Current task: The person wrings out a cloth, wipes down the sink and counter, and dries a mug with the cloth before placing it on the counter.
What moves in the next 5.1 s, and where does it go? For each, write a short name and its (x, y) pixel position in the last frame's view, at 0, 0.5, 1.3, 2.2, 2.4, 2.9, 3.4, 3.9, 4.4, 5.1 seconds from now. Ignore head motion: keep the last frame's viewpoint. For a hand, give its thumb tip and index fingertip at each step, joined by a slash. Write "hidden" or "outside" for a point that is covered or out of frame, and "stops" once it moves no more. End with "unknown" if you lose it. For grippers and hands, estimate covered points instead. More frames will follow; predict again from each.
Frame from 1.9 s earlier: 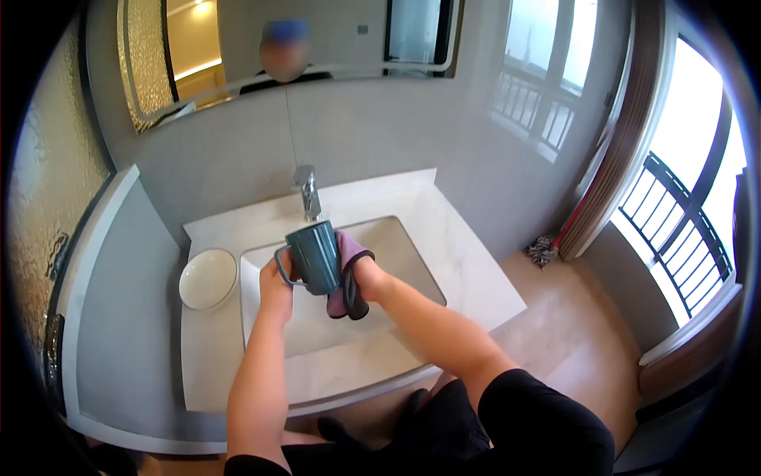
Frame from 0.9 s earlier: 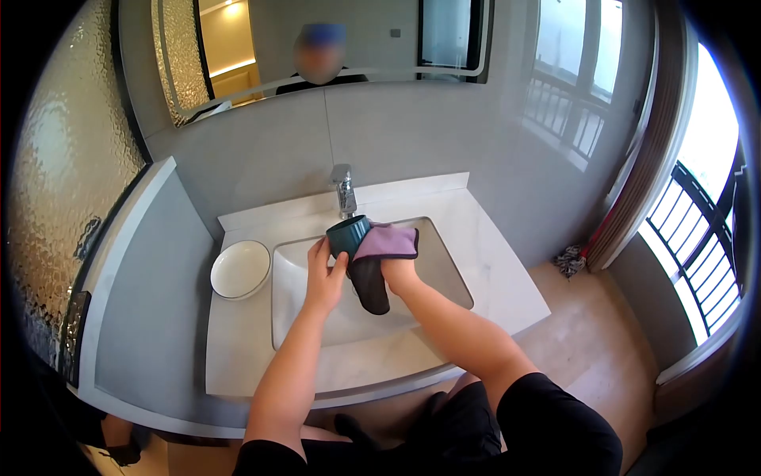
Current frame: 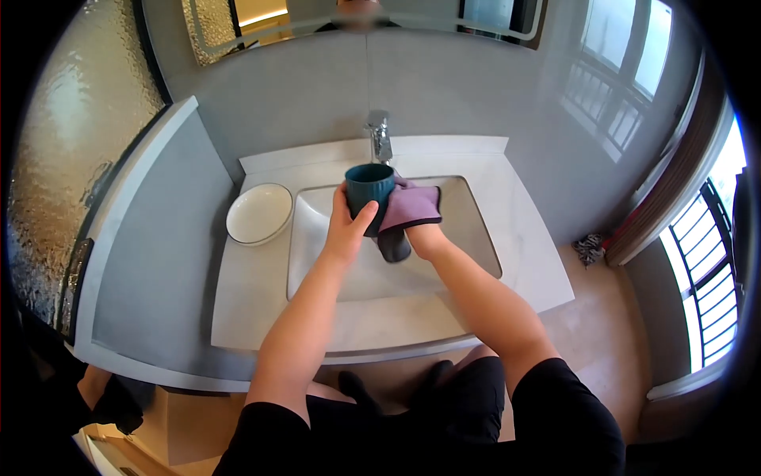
teal ribbed mug: (370, 196) (373, 207) (359, 187) (374, 202) (369, 203) (384, 196) (368, 213) (369, 215) (366, 218) (365, 222)
purple cloth with black edging: (408, 214) (408, 212) (399, 215) (418, 206) (410, 208) (425, 206) (411, 212) stops
black smartphone: (75, 289) (75, 289) (75, 289) (75, 289) (75, 289) (75, 289) (75, 289) (78, 281) (77, 275) (77, 266)
left hand: (373, 201)/(355, 179) (371, 200)/(365, 187) (366, 196)/(351, 174) (357, 199)/(368, 188) (347, 194)/(358, 185) (326, 198)/(319, 189) unknown
right hand: (394, 191)/(385, 183) (393, 184)/(392, 169) (377, 211)/(383, 176) (395, 189)/(395, 180) (394, 185)/(393, 167) (421, 176)/(409, 184) (401, 189)/(393, 196) stops

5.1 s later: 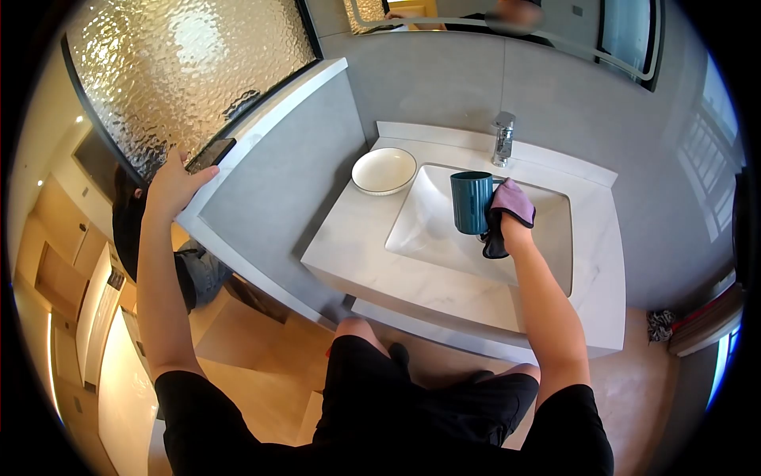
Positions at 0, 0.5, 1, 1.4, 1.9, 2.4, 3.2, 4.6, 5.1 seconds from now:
teal ribbed mug: (471, 202) (471, 202) (470, 203) (471, 200) (478, 191) (480, 181) (478, 185) (470, 188) (479, 182)
black smartphone: (207, 158) (204, 146) (205, 153) (207, 158) (201, 173) stops
left hand: (207, 168)/(182, 156) (201, 169)/(179, 142) (204, 171)/(182, 146) (203, 171)/(184, 161) (303, 192)/(293, 178) (488, 184)/(475, 168) (481, 203)/(464, 161) (465, 176)/(473, 179) (485, 206)/(465, 160)
right hand: (505, 185)/(496, 190) (505, 186)/(495, 194) (503, 188)/(496, 194) (506, 185)/(497, 195) (508, 183)/(504, 192) (508, 182)/(509, 175) (503, 192)/(495, 189) (492, 200)/(490, 191) (502, 189)/(496, 187)

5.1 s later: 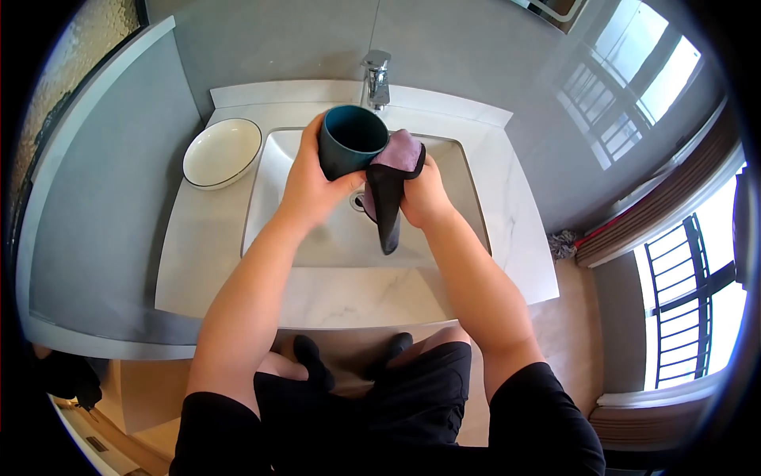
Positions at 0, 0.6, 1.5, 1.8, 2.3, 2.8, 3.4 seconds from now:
teal ribbed mug: (352, 143) (350, 160) (366, 162) (377, 172) (326, 126) (171, 233) (168, 276)
purple cloth with black edging: (392, 178) (404, 159) (388, 174) (384, 218) (405, 162) (392, 179) (387, 177)
left hand: (368, 176)/(331, 115) (317, 134)/(344, 135) (328, 143)/(343, 130) (332, 144)/(350, 138) (263, 127)/(290, 120) (136, 247)/(135, 230) (170, 306)/(133, 294)
right hand: (391, 148)/(379, 145) (366, 160)/(364, 135) (375, 162)/(374, 140) (413, 138)/(367, 147) (447, 134)/(388, 122) (453, 135)/(396, 128) (433, 142)/(387, 134)

